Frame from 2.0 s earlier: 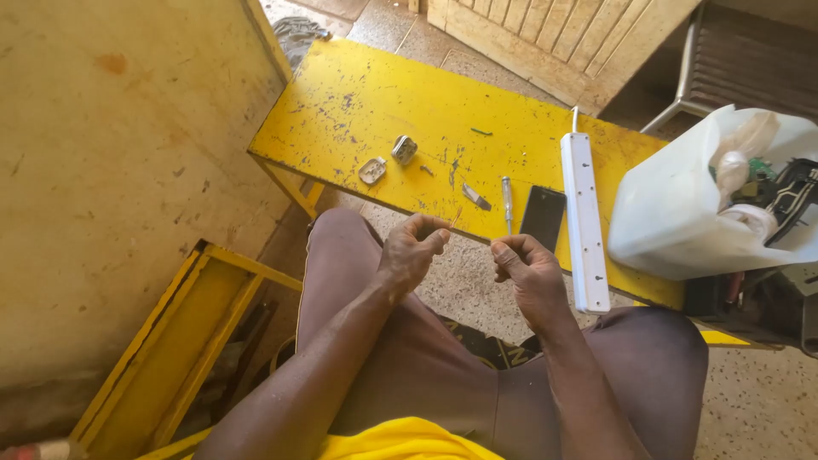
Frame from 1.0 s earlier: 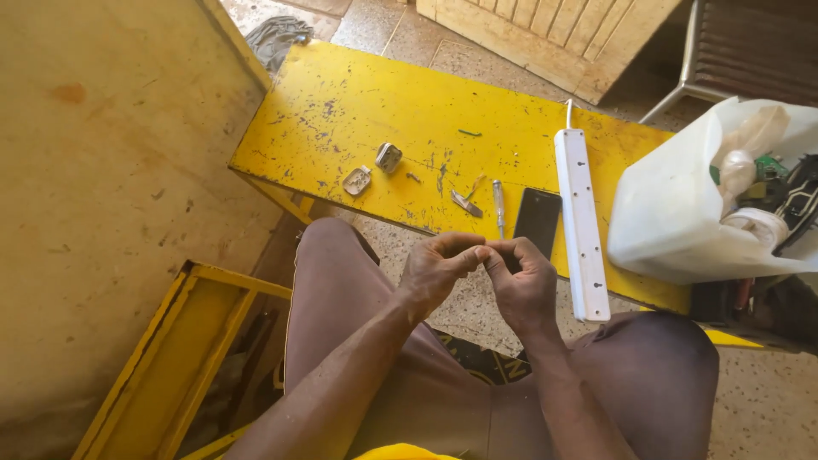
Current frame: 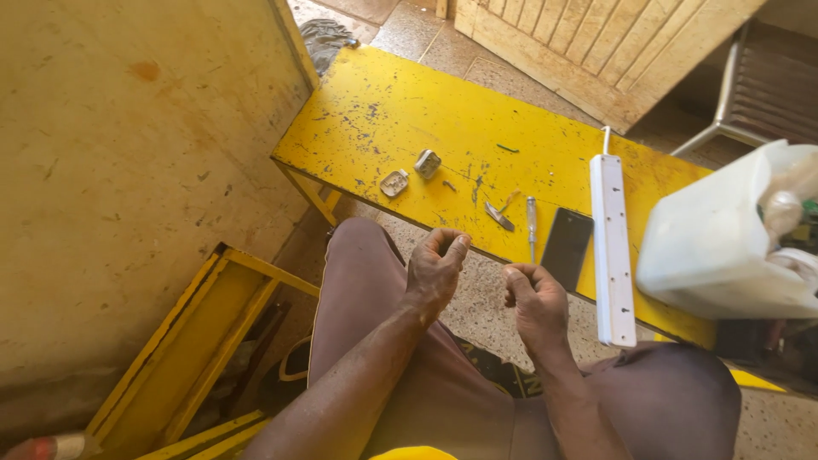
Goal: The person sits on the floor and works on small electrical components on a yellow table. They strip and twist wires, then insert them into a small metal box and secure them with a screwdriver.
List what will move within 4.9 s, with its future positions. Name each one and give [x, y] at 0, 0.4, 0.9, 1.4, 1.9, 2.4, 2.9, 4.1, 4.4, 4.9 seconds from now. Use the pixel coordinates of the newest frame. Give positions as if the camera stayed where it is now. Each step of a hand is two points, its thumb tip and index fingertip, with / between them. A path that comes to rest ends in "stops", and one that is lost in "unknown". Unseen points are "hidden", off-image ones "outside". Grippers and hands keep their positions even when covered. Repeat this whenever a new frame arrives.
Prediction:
small cartridge fuse: [449, 185] [449, 185] [449, 185] [447, 183] [476, 245] [497, 274] stops
thin copper wire strand: [486, 253] [464, 229] [434, 207] hidden hidden hidden [487, 266] stops
left hand: [466, 239]/[468, 240] [445, 220]/[449, 218] [423, 207]/[426, 204] [424, 203]/[426, 195] [462, 224]/[463, 213] [483, 258]/[487, 249] [478, 254]/[479, 244] [492, 263]/[493, 250] [489, 263]/[489, 249] [484, 257]/[485, 244]
right hand: [510, 271]/[505, 271] [485, 233]/[484, 232] [447, 208]/[443, 211] [453, 184]/[454, 183] [494, 250]/[492, 229] [499, 284]/[500, 269] stops

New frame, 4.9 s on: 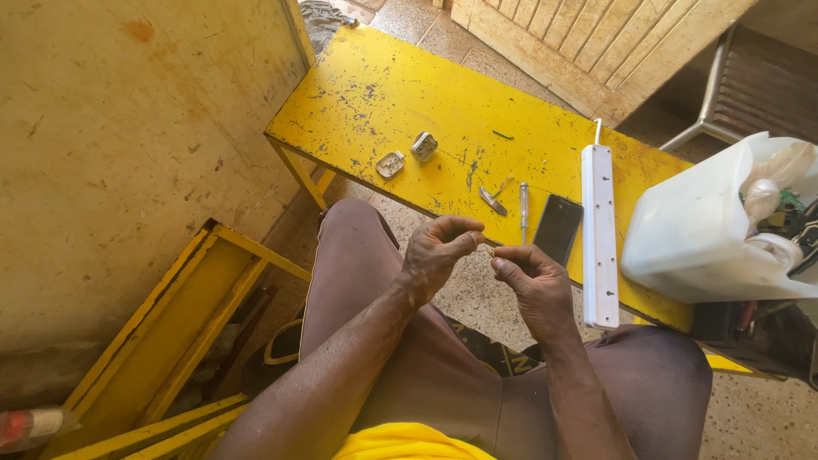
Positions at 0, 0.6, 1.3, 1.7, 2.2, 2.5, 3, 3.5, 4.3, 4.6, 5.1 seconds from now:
left hand: [484, 236]/[485, 223] [484, 232]/[485, 220] [482, 232]/[484, 220] [483, 234]/[485, 220] [484, 235]/[486, 221] [488, 237]/[488, 224] [485, 236]/[486, 226] [485, 236]/[485, 226] [497, 266]/[499, 253] [493, 268]/[506, 251] [491, 268]/[497, 247]
right hand: [494, 262]/[497, 251] [497, 257]/[505, 247] [491, 257]/[503, 249] [490, 256]/[502, 249] [490, 254]/[502, 246] [494, 250]/[503, 244] [495, 247]/[502, 244] [494, 247]/[498, 247] [508, 250]/[503, 249] [513, 251]/[505, 252] [500, 257]/[496, 254]

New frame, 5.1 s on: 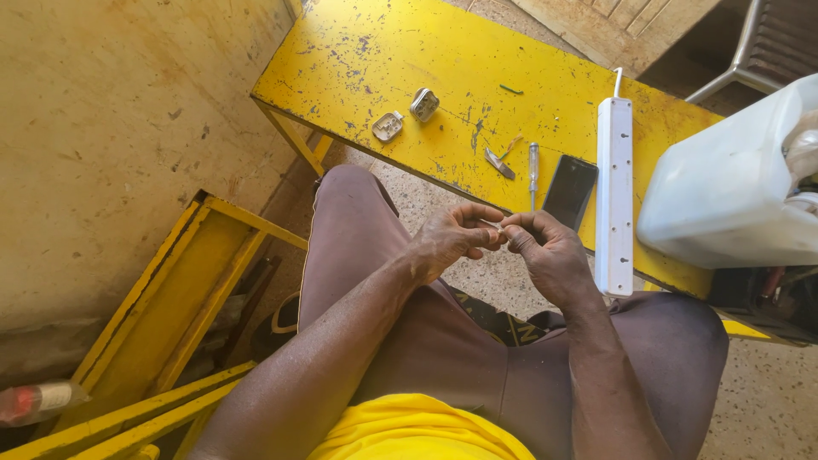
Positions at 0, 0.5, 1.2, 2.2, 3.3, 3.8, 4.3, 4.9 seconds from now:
small cartridge fuse: [500, 230] [495, 231] [497, 232] [492, 233] [504, 227] [516, 222] [508, 223] [522, 219]
left hand: [496, 237]/[502, 214] [489, 233]/[498, 213] [487, 237]/[498, 215] [483, 241]/[498, 214] [494, 217]/[501, 223] [487, 220]/[491, 225] [494, 226]/[497, 225] [460, 195]/[471, 220]
right hand: [506, 225]/[501, 222] [509, 228]/[500, 220] [509, 228]/[497, 222] [496, 231]/[499, 220] [520, 226]/[516, 220] [530, 220]/[527, 216] [522, 223]/[522, 218] [535, 218]/[539, 215]

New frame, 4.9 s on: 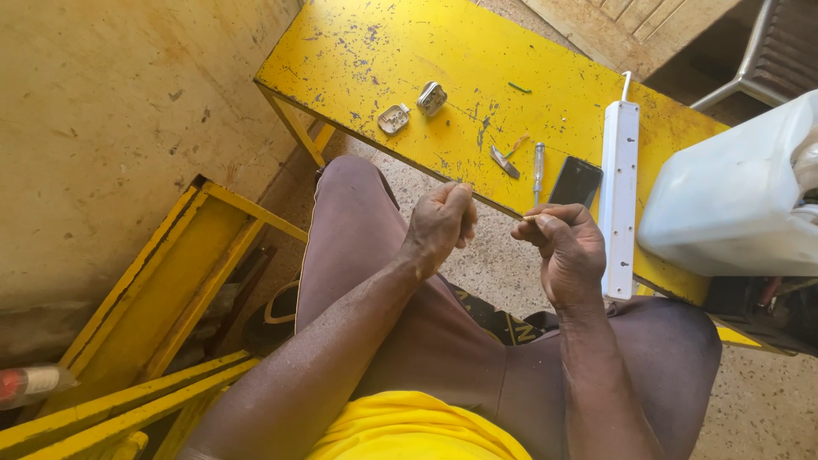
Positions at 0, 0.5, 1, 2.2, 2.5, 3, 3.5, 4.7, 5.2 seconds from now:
small cartridge fuse: [529, 218] [521, 219] [522, 215] [517, 212] [514, 213] [519, 217] [512, 218] [515, 209] [514, 209]
left hand: [467, 192]/[477, 218] [512, 221]/[515, 212] [513, 222]/[512, 213] [513, 218]/[510, 211] [509, 217]/[508, 209] [511, 224]/[512, 216] [506, 224]/[504, 220] [506, 213]/[504, 214] [504, 211]/[504, 213]
right hand: [542, 218]/[546, 215] [535, 217]/[539, 213] [537, 215]/[543, 212] [534, 214]/[535, 209] [530, 218]/[528, 213] [530, 216]/[534, 213] [526, 215]/[532, 212] [523, 216]/[527, 202] [526, 216]/[525, 200]

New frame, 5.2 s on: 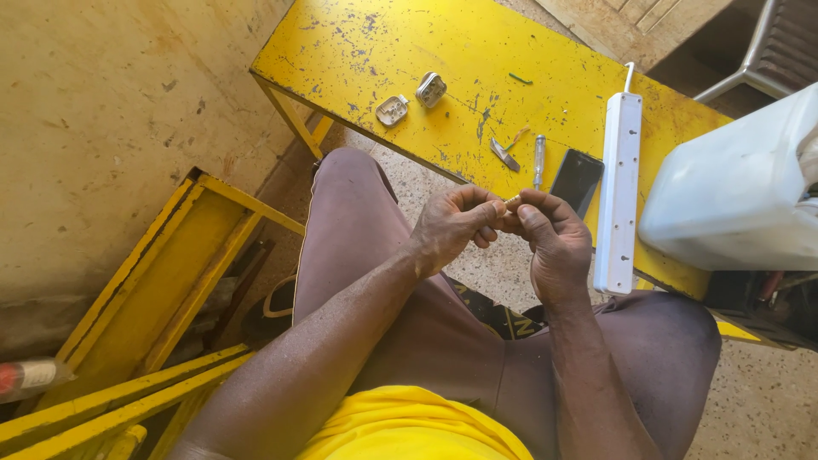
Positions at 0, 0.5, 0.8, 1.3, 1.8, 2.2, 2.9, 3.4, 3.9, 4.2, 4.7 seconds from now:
small cartridge fuse: [513, 202] [513, 206] [514, 212] [513, 206] [511, 204] [501, 194] [495, 193] [501, 203] stops
left hand: [503, 204]/[503, 206] [504, 210]/[505, 210] [504, 213]/[505, 213] [502, 209]/[503, 210] [501, 208]/[503, 208] [493, 200]/[493, 200] [484, 199]/[485, 202] [498, 208]/[496, 210] stops
right hand: [525, 209]/[525, 193] [528, 206]/[532, 186] [526, 207]/[522, 197] [559, 196]/[550, 192] [572, 178]/[566, 172] [539, 135]/[538, 132] [517, 203]/[515, 197] [507, 203]/[507, 195] [515, 206]/[515, 192] stops

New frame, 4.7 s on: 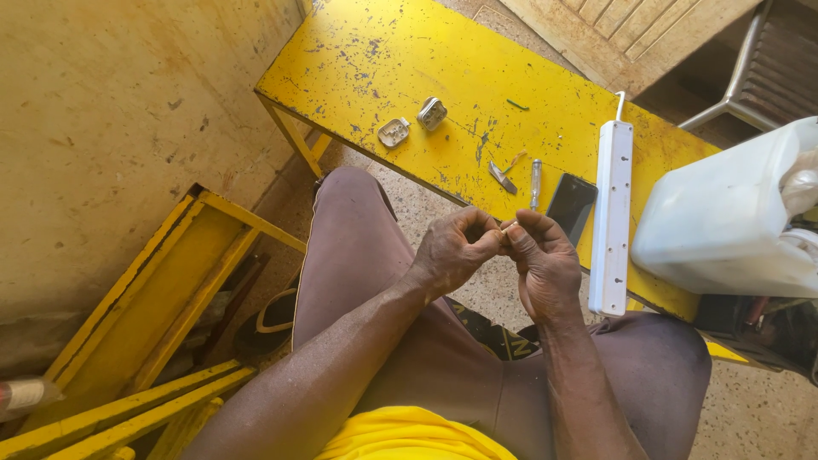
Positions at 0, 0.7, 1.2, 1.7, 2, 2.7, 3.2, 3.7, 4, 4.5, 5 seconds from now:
small cartridge fuse: [509, 226] [509, 226] [507, 229] [507, 233] [515, 231] [511, 227] [505, 223] [450, 197] [440, 183] [470, 203] [491, 224]
thin copper wire strand: hidden hidden hidden hidden hidden hidden hidden hidden hidden [481, 208] [494, 223]
left hand: [499, 234]/[499, 235] [499, 236]/[499, 234] [499, 234]/[499, 234] [494, 229]/[497, 228] [477, 227]/[500, 211] [505, 228]/[511, 220] [499, 224]/[502, 215] [449, 203]/[448, 194] [439, 188]/[439, 180] [468, 209]/[467, 196] [485, 229]/[486, 217]
right hand: [517, 229]/[521, 212] [519, 229]/[524, 214] [520, 228]/[518, 214] [522, 232]/[517, 224] [530, 229]/[525, 224] [520, 238]/[521, 216] [515, 231]/[516, 214] [456, 151]/[458, 142] [447, 137]/[446, 132] [493, 220]/[496, 209] [495, 234]/[502, 220]

